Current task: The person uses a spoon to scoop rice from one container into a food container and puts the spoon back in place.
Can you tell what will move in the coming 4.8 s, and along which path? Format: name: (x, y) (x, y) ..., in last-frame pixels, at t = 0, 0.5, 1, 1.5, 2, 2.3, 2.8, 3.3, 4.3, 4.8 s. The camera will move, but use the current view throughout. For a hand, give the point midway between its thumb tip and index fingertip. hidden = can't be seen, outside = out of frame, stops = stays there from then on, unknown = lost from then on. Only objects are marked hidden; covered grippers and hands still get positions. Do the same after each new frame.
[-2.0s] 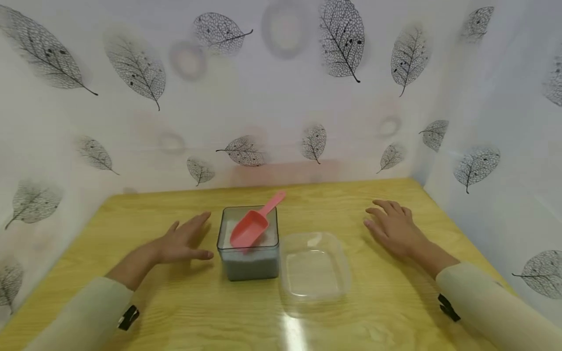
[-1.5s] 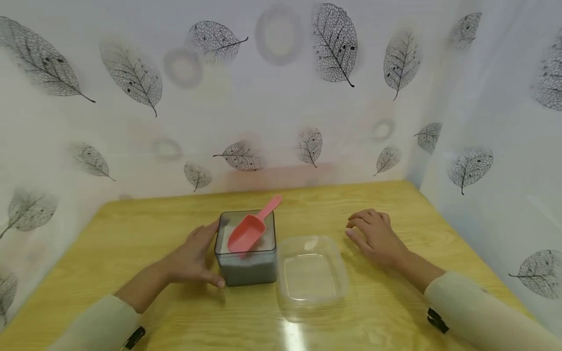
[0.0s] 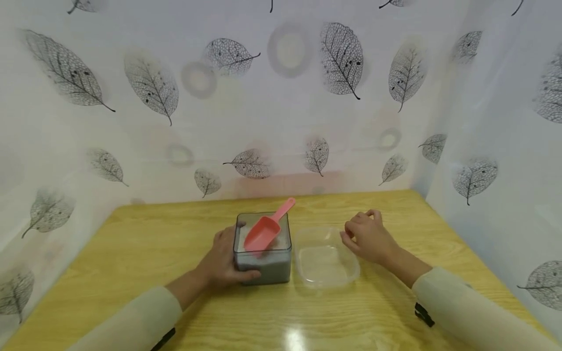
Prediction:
pink plastic scoop: (265, 231) (265, 231) (263, 233) (263, 238) (265, 239) (266, 237) (270, 224) (276, 219) (273, 228) (269, 232)
right hand: (345, 237) (310, 209) (284, 215) (286, 233) (286, 232) (285, 227) (292, 216) (295, 206) (283, 213) (284, 223)

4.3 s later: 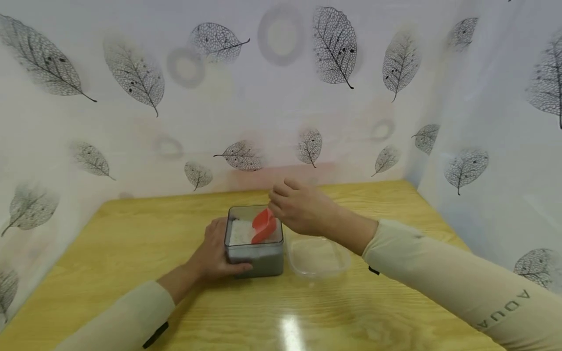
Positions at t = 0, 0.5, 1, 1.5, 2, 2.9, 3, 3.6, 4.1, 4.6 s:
pink plastic scoop: (264, 224) (261, 228) (261, 227) (257, 228) (256, 225) (264, 211) (266, 208) (301, 200) (313, 218) (315, 228)
right hand: (275, 207) (276, 217) (275, 218) (275, 220) (275, 220) (287, 208) (291, 205) (325, 199) (335, 216) (334, 225)

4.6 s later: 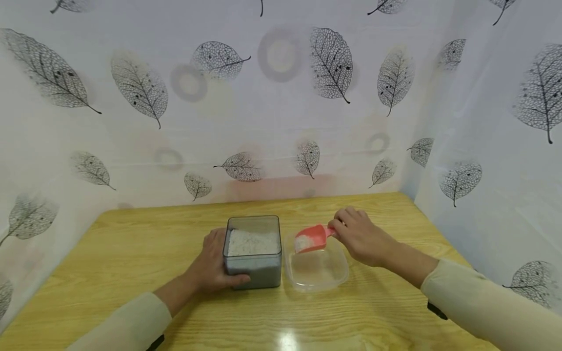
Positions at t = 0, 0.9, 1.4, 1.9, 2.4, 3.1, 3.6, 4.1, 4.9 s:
pink plastic scoop: (313, 238) (317, 237) (306, 222) (297, 216) (290, 210) (264, 226) (256, 237) stops
right hand: (332, 234) (334, 226) (326, 211) (314, 204) (308, 201) (280, 217) (268, 229) (263, 235) (269, 229)

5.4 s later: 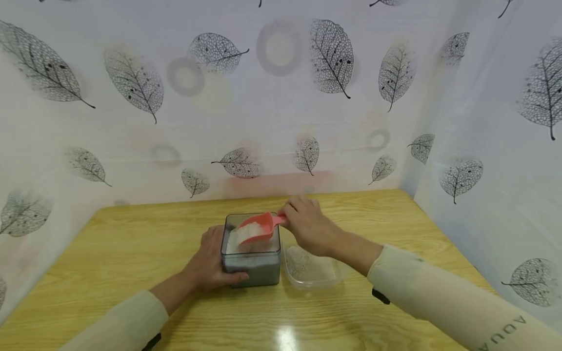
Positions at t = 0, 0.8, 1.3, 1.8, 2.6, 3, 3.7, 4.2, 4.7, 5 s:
pink plastic scoop: (257, 228) (287, 217) (313, 237) (328, 240) (325, 238) (333, 230) (325, 240) (321, 238) (312, 210) (296, 211)
right hand: (278, 222) (310, 213) (336, 231) (349, 233) (344, 232) (349, 222) (340, 229) (337, 231) (334, 206) (318, 202)

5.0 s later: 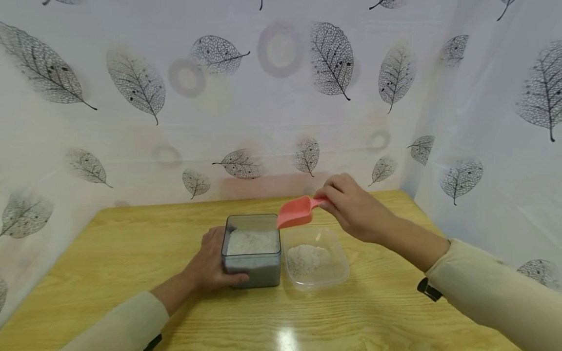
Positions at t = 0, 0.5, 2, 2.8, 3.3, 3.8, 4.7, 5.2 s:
pink plastic scoop: (297, 212) (273, 223) (257, 238) (252, 242) (250, 241) (255, 237) (283, 219) (324, 221)
right hand: (318, 203) (288, 213) (268, 229) (263, 238) (264, 235) (276, 230) (308, 214) (348, 222)

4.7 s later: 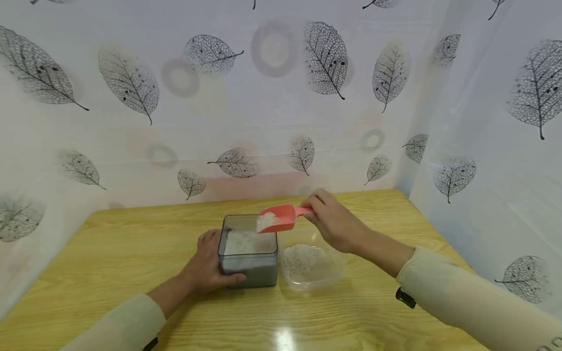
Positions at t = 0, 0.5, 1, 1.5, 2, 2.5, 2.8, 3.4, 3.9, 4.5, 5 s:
pink plastic scoop: (278, 218) (319, 220) (338, 233) (348, 229) (349, 228) (338, 223) (324, 213) (282, 216) (269, 225) (269, 240) (267, 244)
right hand: (303, 213) (343, 220) (360, 231) (368, 224) (368, 222) (358, 217) (345, 207) (296, 201) (270, 203) (269, 222) (277, 232)

